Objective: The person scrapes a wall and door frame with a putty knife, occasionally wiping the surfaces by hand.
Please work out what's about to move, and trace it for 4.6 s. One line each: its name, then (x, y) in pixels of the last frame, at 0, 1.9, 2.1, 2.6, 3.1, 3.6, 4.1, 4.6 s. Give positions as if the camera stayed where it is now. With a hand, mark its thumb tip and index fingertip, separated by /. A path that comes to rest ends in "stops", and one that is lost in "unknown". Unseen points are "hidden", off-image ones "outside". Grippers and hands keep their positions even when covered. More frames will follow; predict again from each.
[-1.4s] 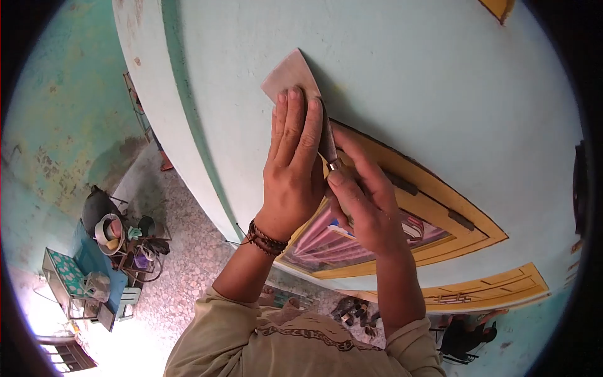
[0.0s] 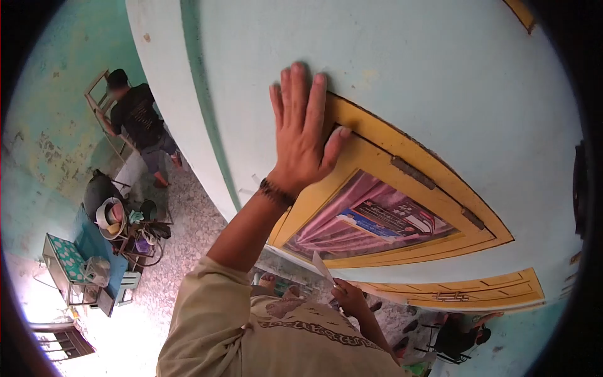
metal putty knife: (327, 274) (392, 270) (422, 270) (518, 255) (543, 221) (416, 289) (536, 238) (553, 241)
left hand: (338, 130)/(311, 82) (257, 244)/(259, 238) (356, 250)/(363, 242) (431, 227)/(449, 200) (429, 237)/(450, 208) (317, 249)/(304, 260) (415, 223)/(427, 214) (417, 214)/(441, 192)
right hand: (333, 291)/(336, 280) (384, 296)/(393, 283) (413, 302)/(415, 290) (497, 280)/(513, 274) (521, 242)/(538, 236) (399, 309)/(411, 303) (517, 259)/(533, 249) (537, 264)/(549, 252)

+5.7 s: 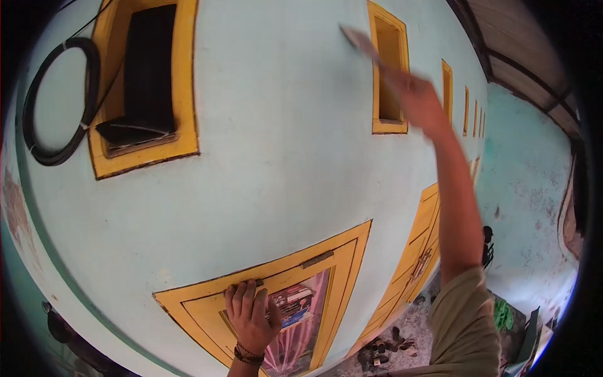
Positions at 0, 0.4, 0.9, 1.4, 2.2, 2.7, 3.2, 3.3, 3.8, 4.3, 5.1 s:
metal putty knife: (371, 53) (382, 199) (378, 107) (374, 8) (356, 54) (333, 73) (265, 127) (261, 124) (230, 107) (315, 110) (354, 320)
left hand: (269, 301)/(263, 291) (270, 302)/(265, 291) (264, 301)/(262, 298) (268, 306)/(264, 302) (273, 313)/(267, 304) (268, 306)/(265, 303) (268, 306)/(266, 302) (268, 305)/(265, 301) (268, 305)/(265, 303) (268, 303)/(265, 302) (262, 302)/(260, 303)
right hand: (386, 74)/(388, 71) (397, 223)/(391, 214) (391, 141)/(391, 125) (382, 23)/(379, 20) (365, 84)/(367, 71) (346, 111)/(343, 96) (275, 184)/(274, 150) (269, 177)/(270, 141) (234, 161)/(236, 121) (313, 157)/(317, 127) (353, 339)/(357, 327)

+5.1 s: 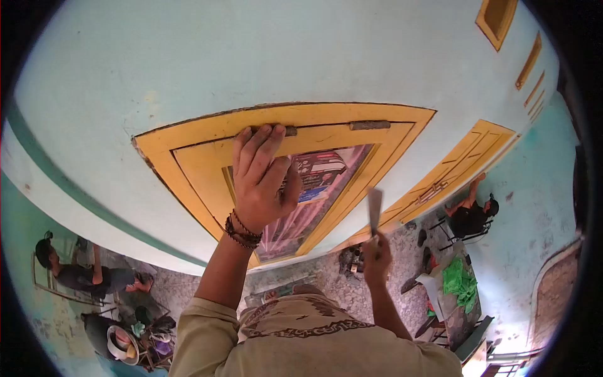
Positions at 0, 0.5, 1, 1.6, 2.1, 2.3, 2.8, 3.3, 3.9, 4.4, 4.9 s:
metal putty knife: (374, 221) (341, 192) (339, 193) (344, 182) (335, 189) (335, 197) (322, 202) (337, 202) (367, 184) (364, 161) (375, 166)
left hand: (288, 163)/(286, 164) (271, 168)/(273, 157) (271, 161)/(272, 157) (267, 159)/(269, 157) (266, 166)/(271, 158) (274, 170)/(273, 161) (311, 193)/(307, 193) (307, 177)/(302, 194) (294, 190)/(291, 183) (296, 165)/(280, 128) (288, 162)/(277, 128)
right hand: (366, 244)/(374, 231) (353, 236)/(352, 204) (344, 238)/(347, 209) (347, 228)/(351, 200) (336, 234)/(340, 209) (336, 240)/(341, 215) (329, 250)/(332, 226) (343, 252)/(349, 225) (363, 207)/(363, 187) (361, 175)/(370, 156) (371, 185)/(381, 167)

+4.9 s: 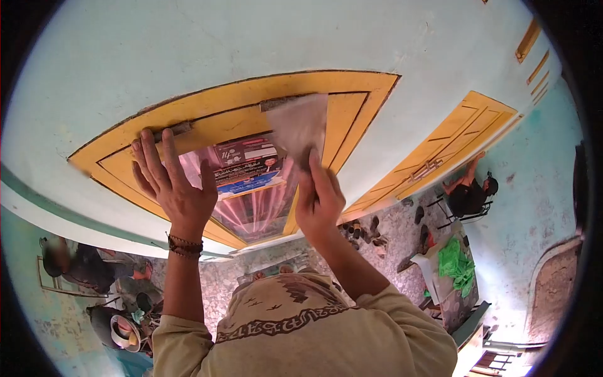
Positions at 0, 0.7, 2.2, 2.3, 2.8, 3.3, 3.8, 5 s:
metal putty knife: (305, 151) hidden (374, 130) (374, 130) (373, 132) stops
left hand: (198, 158)/(164, 129) (181, 153)/(162, 129) (18, 183)/(13, 156) unknown
right hand: (304, 174)/(311, 153) (312, 175)/(338, 153) (359, 131)/(383, 123) (359, 131)/(383, 123) (357, 131)/(384, 123) stops

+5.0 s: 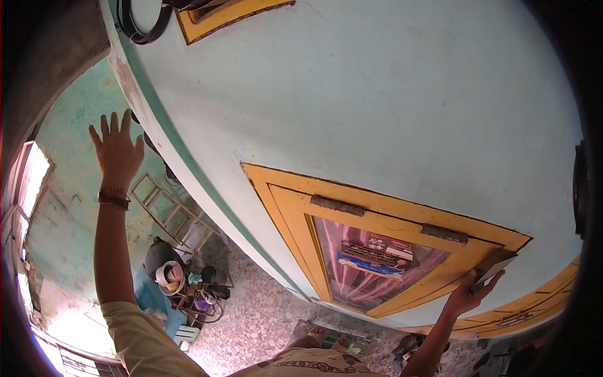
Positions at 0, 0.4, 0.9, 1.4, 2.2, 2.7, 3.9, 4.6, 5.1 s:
metal putty knife: (487, 274) (486, 276) (484, 276) (484, 277) (485, 273) (460, 231) (457, 201) stops
left hand: (136, 138)/(126, 114) (112, 83)/(74, 62) (114, 135)/(104, 109) (120, 141)/(112, 130) (197, 135)/(175, 108) (205, 142)/(177, 111) (379, 140)/(358, 83) (397, 198)/(376, 146) (379, 224)/(370, 190)
right hand: (476, 272)/(501, 271) (477, 272)/(500, 271) (475, 272)/(499, 273) (475, 272)/(500, 273) (473, 273)/(499, 272) (441, 250)/(483, 211) (433, 218)/(469, 194) (433, 216)/(469, 193) (440, 218)/(473, 195)

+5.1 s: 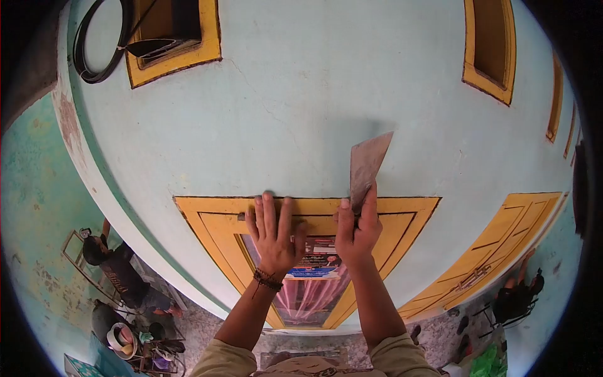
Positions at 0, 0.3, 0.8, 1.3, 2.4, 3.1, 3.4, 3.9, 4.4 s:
metal putty knife: (360, 188) (360, 189) (360, 188) (361, 188) (362, 187) (361, 188) (360, 188) (360, 188) (373, 192)
left hand: (299, 225)/(284, 198) (289, 234)/(279, 213) (283, 233)/(278, 213) (282, 232)/(279, 213) (286, 234)/(279, 212) (282, 232)/(279, 213) (282, 232)/(278, 213) (283, 231)/(278, 212) (287, 231)/(278, 213)

